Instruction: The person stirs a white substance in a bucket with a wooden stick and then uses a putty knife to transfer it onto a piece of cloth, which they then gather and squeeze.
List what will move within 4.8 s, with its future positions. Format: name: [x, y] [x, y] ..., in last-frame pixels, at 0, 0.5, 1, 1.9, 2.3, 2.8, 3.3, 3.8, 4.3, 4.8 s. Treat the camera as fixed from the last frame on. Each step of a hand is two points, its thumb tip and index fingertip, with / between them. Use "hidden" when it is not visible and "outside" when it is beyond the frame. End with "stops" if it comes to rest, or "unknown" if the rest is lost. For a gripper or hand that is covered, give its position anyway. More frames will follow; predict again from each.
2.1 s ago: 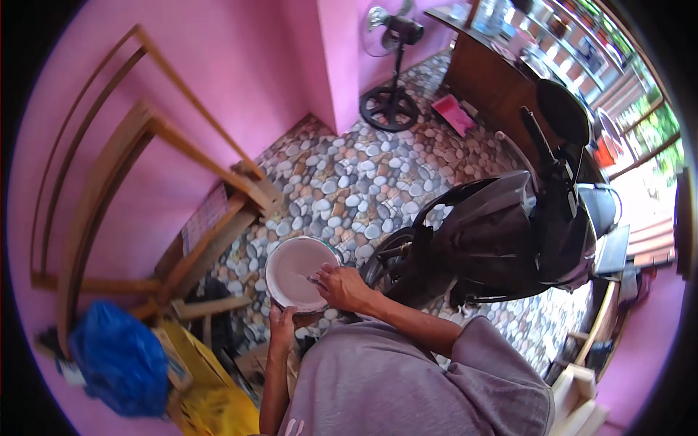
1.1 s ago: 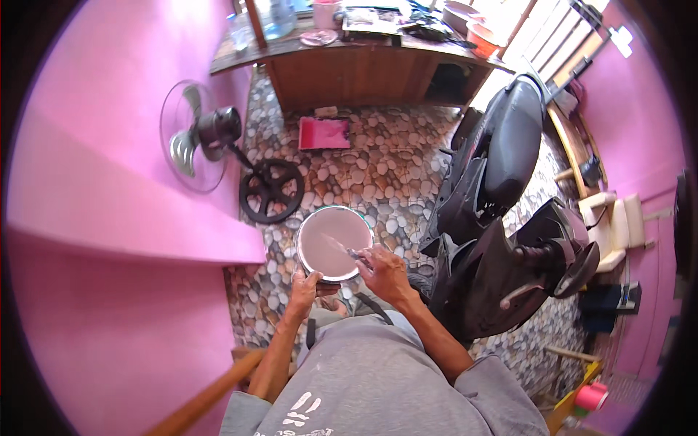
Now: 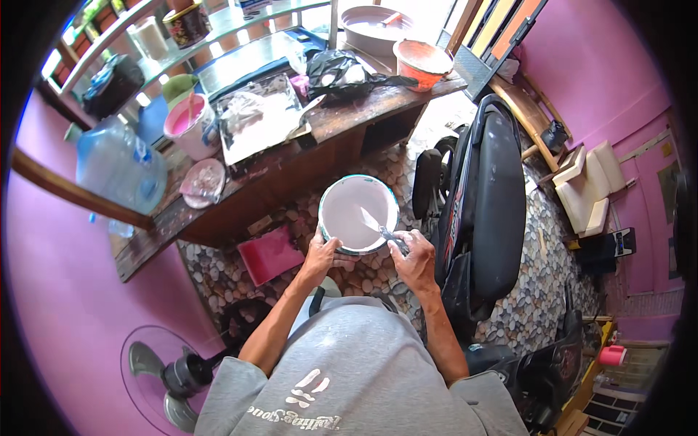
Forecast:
white bucket with teal rim: [358, 215] [365, 113] [353, 84] [348, 77] stops
putty knife with dark handle: [383, 230] [388, 119] [370, 86] [369, 75] [370, 79] [374, 80] [383, 81] [396, 76] [385, 85] [385, 77]
left hand: [338, 241]/[334, 225] [350, 140]/[348, 135] [347, 115]/[343, 115] [349, 103]/[336, 107] [348, 103]/[333, 107] stops
right hand: [393, 245]/[396, 237] [397, 139]/[400, 133] [378, 100]/[378, 98] [389, 91]/[387, 87] [392, 95]/[389, 90] [400, 97]/[392, 87] [409, 100]/[399, 90] [421, 95]/[414, 86] [407, 99]/[402, 104] [407, 100]/[404, 90]

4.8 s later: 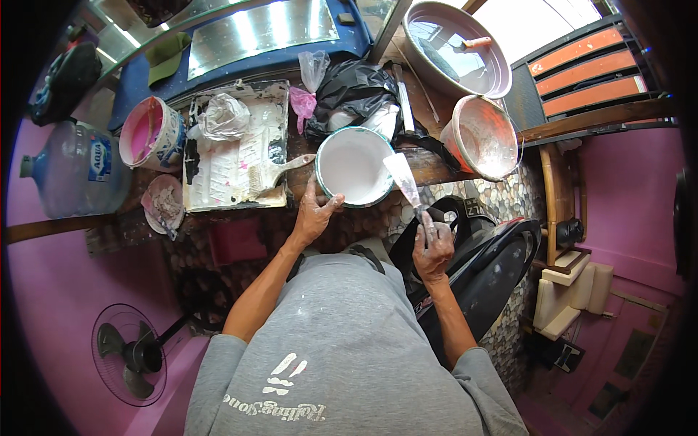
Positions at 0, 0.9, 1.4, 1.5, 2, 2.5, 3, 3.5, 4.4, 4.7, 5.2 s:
putty knife with dark handle: [410, 190] [402, 171] [242, 187] [238, 191] [247, 190] stops
crumpled white cloth-like bag: [224, 117] [224, 117] [224, 117] [224, 117] [224, 118] [211, 84] [171, 75] [315, 263] [421, 311] [419, 320] [404, 316]
left hand: [342, 196]/[325, 170] [339, 202]/[312, 180] [218, 211]/[212, 212] [213, 184]/[211, 186] [218, 134]/[220, 140] [201, 89]/[201, 91] [152, 69]/[161, 68] [347, 267]/[350, 256] [415, 342]/[416, 279] [399, 340]/[420, 291] [394, 322]/[391, 298]
right hand: [423, 227]/[427, 212] [411, 211]/[417, 191] [263, 204]/[257, 189] [260, 208]/[255, 194] [317, 241]/[315, 223] [325, 214]/[324, 199] [219, 162]/[266, 77] [276, 261]/[327, 211] [403, 319]/[394, 299] [399, 312]/[400, 294] [403, 307]/[396, 288]

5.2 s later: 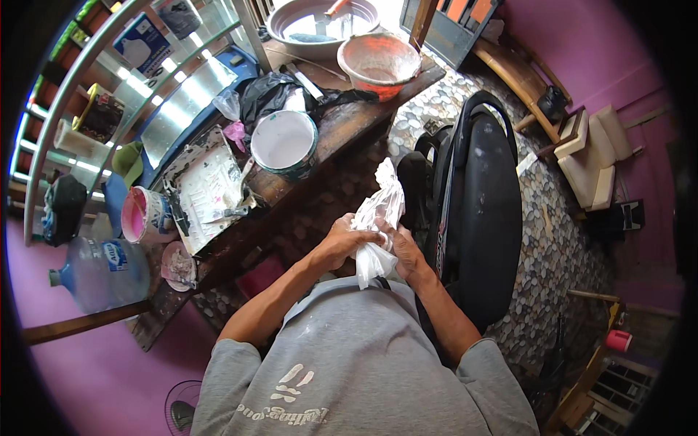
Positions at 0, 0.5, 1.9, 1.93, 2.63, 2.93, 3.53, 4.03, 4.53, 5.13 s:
crumpled white cloth-like bag: [377, 221] [379, 230] [382, 229] [382, 229] [383, 220] [382, 222] [377, 217] [375, 226] [369, 214] [366, 196]
left hand: [381, 237]/[373, 223] [376, 270]/[369, 249] [371, 227]/[382, 242] [373, 230]/[384, 242] [392, 250]/[395, 241] [392, 245]/[390, 242] [383, 248]/[385, 241] [382, 261]/[376, 253] [388, 233]/[381, 230] [374, 220]/[378, 218]
right hand: [380, 218]/[375, 213] [367, 235]/[361, 239] [387, 240]/[371, 241] [386, 241]/[371, 242] [377, 252]/[367, 256] [370, 263]/[363, 266] [367, 237]/[366, 229] [372, 237]/[361, 234] [362, 243]/[360, 241] [369, 244]/[376, 231]

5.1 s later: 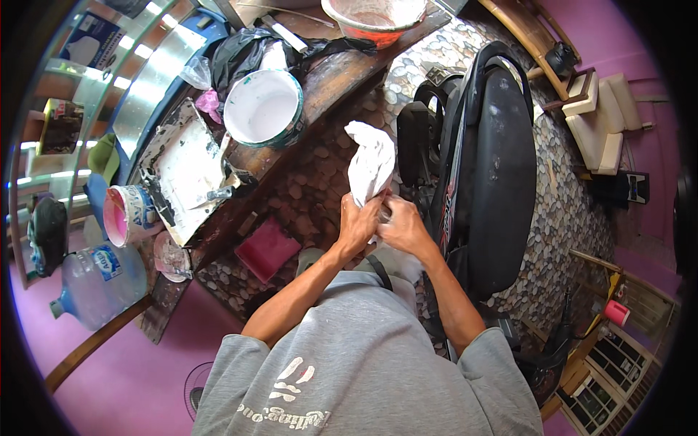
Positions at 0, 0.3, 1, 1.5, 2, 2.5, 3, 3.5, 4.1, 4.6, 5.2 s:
crumpled white cloth-like bag: [370, 172] [375, 170] [340, 150] [302, 120] [305, 112] [314, 100] [315, 111] [319, 113] [316, 115] [317, 113] [311, 109]
left hand: [378, 194]/[383, 189] [373, 194]/[376, 175] [354, 187]/[357, 176] [331, 114]/[335, 112] [310, 95]/[320, 97] [340, 107]/[353, 113] [347, 115]/[354, 121] [296, 107]/[328, 99] [283, 114]/[318, 93] [306, 114]/[327, 102] [307, 110]/[330, 101]
right hand: [374, 222]/[381, 204] [349, 206]/[367, 174] [326, 165]/[327, 145] [312, 145]/[310, 130] [320, 138]/[322, 117] [297, 120]/[307, 96] [311, 120]/[316, 116] [310, 108]/[312, 110] [288, 94]/[301, 102] [289, 93]/[298, 99] [284, 92]/[289, 93]

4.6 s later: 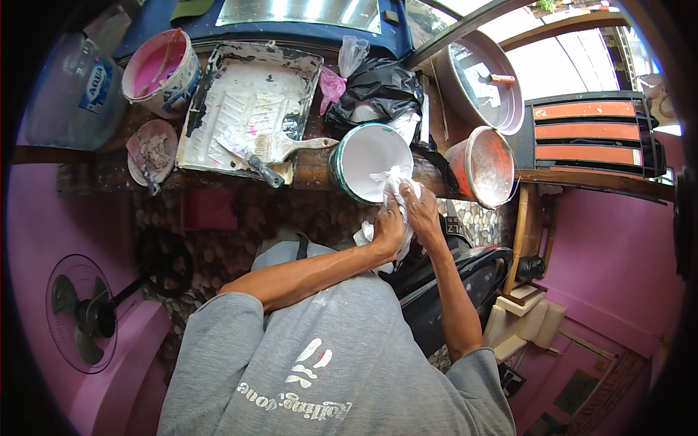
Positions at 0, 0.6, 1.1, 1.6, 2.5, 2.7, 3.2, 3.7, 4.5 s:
left hand: [386, 195]/[402, 199] [389, 193]/[402, 199] [390, 192]/[399, 197] [401, 185]/[392, 190] [396, 187]/[395, 189] [399, 190]/[410, 195] [399, 193]/[390, 195] [389, 192]/[389, 195] [397, 194]/[395, 191]
right hand: [405, 184]/[399, 186] [405, 181]/[402, 180] [402, 182]/[401, 177] [422, 174]/[412, 177] [400, 176]/[401, 176] [406, 168]/[405, 174] [405, 184]/[407, 188] [404, 186]/[405, 179] [396, 182]/[399, 184]

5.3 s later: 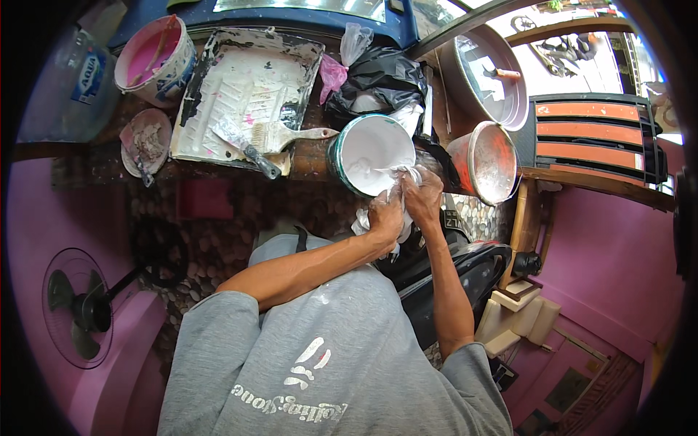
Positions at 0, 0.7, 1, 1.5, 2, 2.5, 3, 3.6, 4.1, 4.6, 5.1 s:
crumpled white cloth-like bag: [398, 196] [396, 195] [393, 195] [392, 195] [393, 193] [386, 191] [388, 189] [390, 189] [391, 186] [399, 198] [449, 223]
left hand: [395, 188]/[400, 191] [390, 186]/[398, 191] [387, 185]/[394, 190] [385, 181]/[392, 187] [388, 184]/[396, 184] [385, 182]/[392, 187] [388, 184]/[395, 190] [387, 189]/[395, 193] [389, 186]/[391, 187] [400, 205]/[403, 199] [473, 233]/[474, 215]
right hand: [406, 173]/[407, 172] [399, 170]/[400, 165] [396, 170]/[400, 165] [393, 166]/[400, 160] [398, 164]/[406, 158] [386, 168]/[390, 163] [387, 168]/[391, 161] [391, 169]/[397, 164] [409, 187]/[409, 179] [351, 242]/[364, 214] [364, 262]/[393, 229]

